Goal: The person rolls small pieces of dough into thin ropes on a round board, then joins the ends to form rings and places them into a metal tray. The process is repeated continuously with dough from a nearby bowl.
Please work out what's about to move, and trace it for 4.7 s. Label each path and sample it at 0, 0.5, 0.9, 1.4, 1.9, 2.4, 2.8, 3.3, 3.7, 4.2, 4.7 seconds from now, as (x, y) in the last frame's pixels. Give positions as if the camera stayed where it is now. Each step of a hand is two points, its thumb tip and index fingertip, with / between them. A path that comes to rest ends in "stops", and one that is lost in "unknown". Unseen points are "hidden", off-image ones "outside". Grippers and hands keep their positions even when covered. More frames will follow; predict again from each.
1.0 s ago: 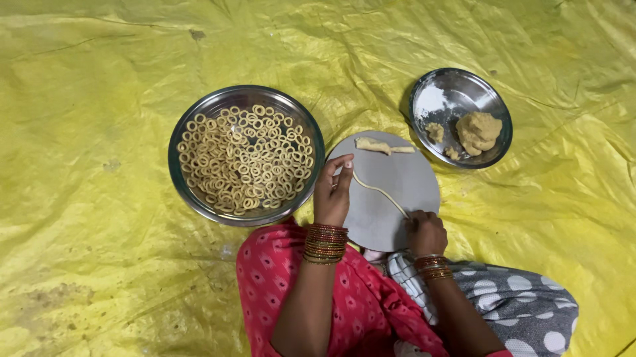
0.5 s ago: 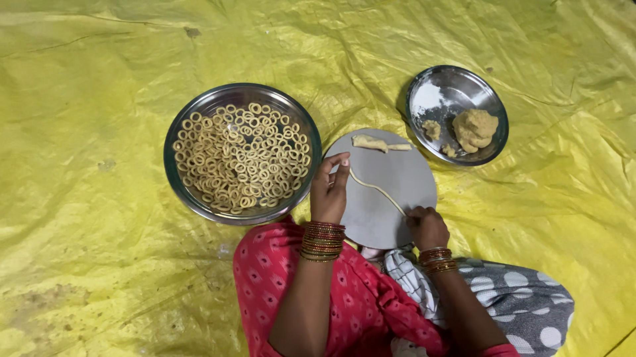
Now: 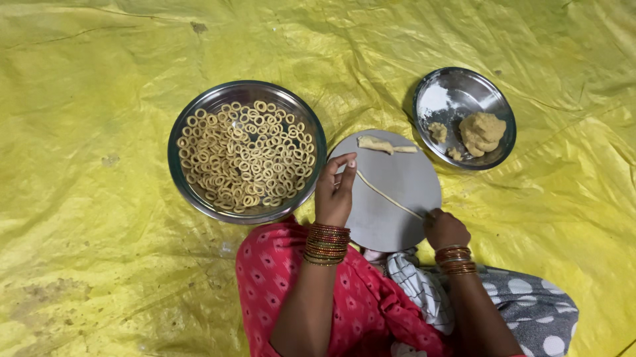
thin dough rope: (389, 198) (390, 200) (392, 200) (383, 203) (383, 209) (380, 211) (383, 213) (383, 209) (383, 206) (379, 197) (385, 195)
left hand: (354, 163)/(355, 157) (351, 164)/(353, 157) (352, 165)/(354, 158) (351, 165)/(352, 157) (352, 166)/(352, 159) (334, 162)/(337, 155) (322, 159)/(324, 150) (326, 161)/(329, 152) (328, 162)/(332, 154) (332, 162)/(336, 155) (334, 162)/(339, 156)
right hand: (427, 219)/(430, 217) (346, 187)/(366, 161) (347, 189)/(367, 162) (336, 201)/(349, 172) (338, 202)/(351, 172) (347, 205)/(368, 177) (336, 219)/(353, 185) (337, 203)/(356, 172) (341, 198)/(362, 169) (370, 175)/(398, 153) (352, 187)/(379, 164)

